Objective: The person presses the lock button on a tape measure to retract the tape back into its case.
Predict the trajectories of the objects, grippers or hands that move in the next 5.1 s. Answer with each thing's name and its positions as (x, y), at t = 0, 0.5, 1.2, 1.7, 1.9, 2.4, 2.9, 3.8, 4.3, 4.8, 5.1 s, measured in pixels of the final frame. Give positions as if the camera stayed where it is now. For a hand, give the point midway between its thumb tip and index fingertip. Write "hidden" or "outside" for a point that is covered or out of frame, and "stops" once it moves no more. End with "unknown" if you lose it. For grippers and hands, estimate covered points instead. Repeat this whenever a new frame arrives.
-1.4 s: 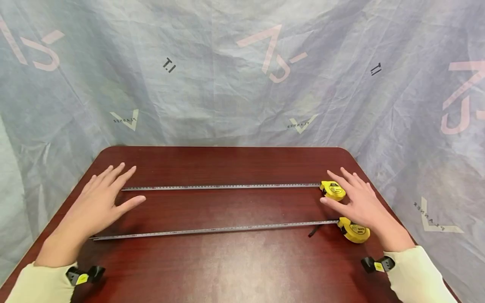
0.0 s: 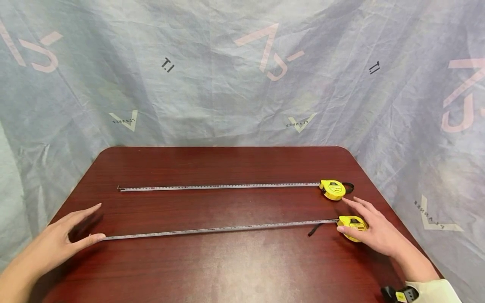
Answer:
yellow tape measure: (352, 226) (352, 226) (353, 226) (352, 227) (353, 227) (356, 219) (363, 206) (368, 195) stops
left hand: (100, 220) (102, 231) (98, 236) (95, 237) (96, 235) (95, 227) (90, 209) (88, 195) stops
right hand: (343, 214) (341, 220) (340, 221) (340, 226) (341, 226) (344, 219) (352, 207) (359, 204) (358, 209) (357, 205) (357, 197)

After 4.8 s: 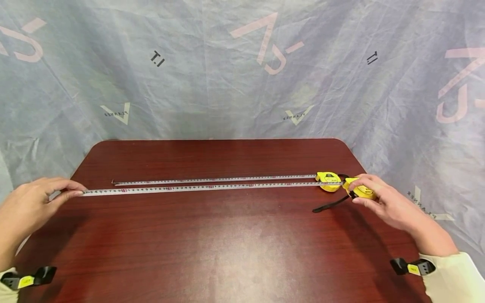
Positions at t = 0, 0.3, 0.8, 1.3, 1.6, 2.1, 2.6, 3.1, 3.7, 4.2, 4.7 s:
yellow tape measure: (361, 189) (362, 190) (359, 192) (353, 192) (349, 192) (342, 192) (334, 194) (327, 191) (322, 189) (316, 188) (308, 187)
left hand: (83, 191) (84, 191) (88, 192) (97, 195) (104, 197) (114, 196) (128, 196) (141, 194) (155, 192) (162, 192) (171, 191)
right hand: (353, 197) (353, 190) (351, 192) (345, 193) (341, 193) (333, 193) (326, 194) (320, 193) (316, 191) (311, 191) (303, 189)

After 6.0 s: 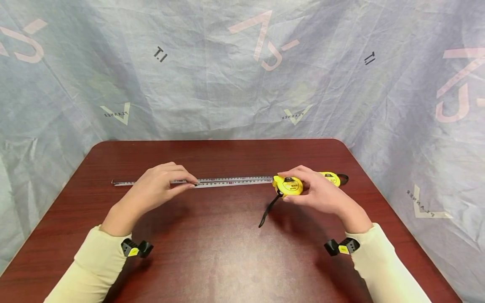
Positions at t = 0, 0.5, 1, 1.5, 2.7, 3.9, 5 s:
yellow tape measure: (289, 186) (281, 187) (275, 187) (267, 185) (258, 186) (260, 186) (288, 198)
left hand: (195, 187) (208, 187) (217, 186) (226, 184) (239, 184) (237, 183) (208, 185)
right hand: (283, 189) (274, 190) (268, 191) (260, 189) (251, 190) (253, 190) (281, 202)

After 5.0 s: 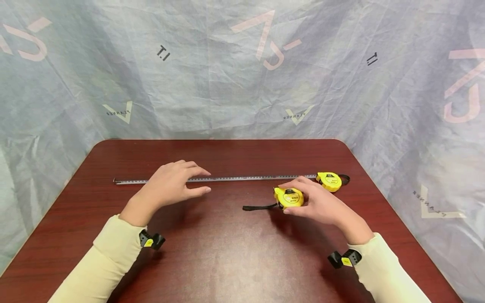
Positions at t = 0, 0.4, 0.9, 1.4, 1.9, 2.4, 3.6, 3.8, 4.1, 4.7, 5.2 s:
yellow tape measure: (289, 198) (312, 208) (329, 214) (337, 218) stops
left hand: (210, 184) (188, 187) (158, 185) (141, 187) (138, 187) (135, 180) (129, 176) (130, 178) (128, 179) (122, 180) (118, 179)
right hand: (283, 202) (304, 210) (322, 216) (332, 219) (335, 219) (340, 199) (326, 177) (324, 178) (322, 179) (322, 180) (326, 180)

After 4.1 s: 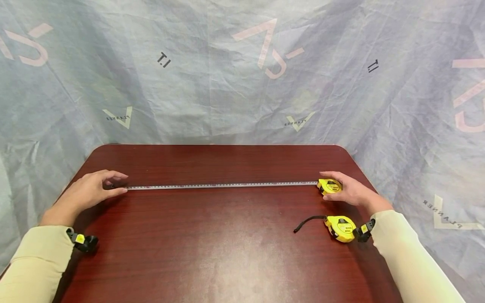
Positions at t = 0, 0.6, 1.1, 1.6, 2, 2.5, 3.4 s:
yellow tape measure: (330, 188) (330, 187) (334, 186) (345, 178) (350, 177) stops
left hand: (127, 184) (121, 186) (117, 184) (109, 175) (108, 174) (105, 174) (102, 175)
right hand: (324, 185) (323, 186) (327, 186) (337, 179) (342, 179) (344, 182) (346, 185)

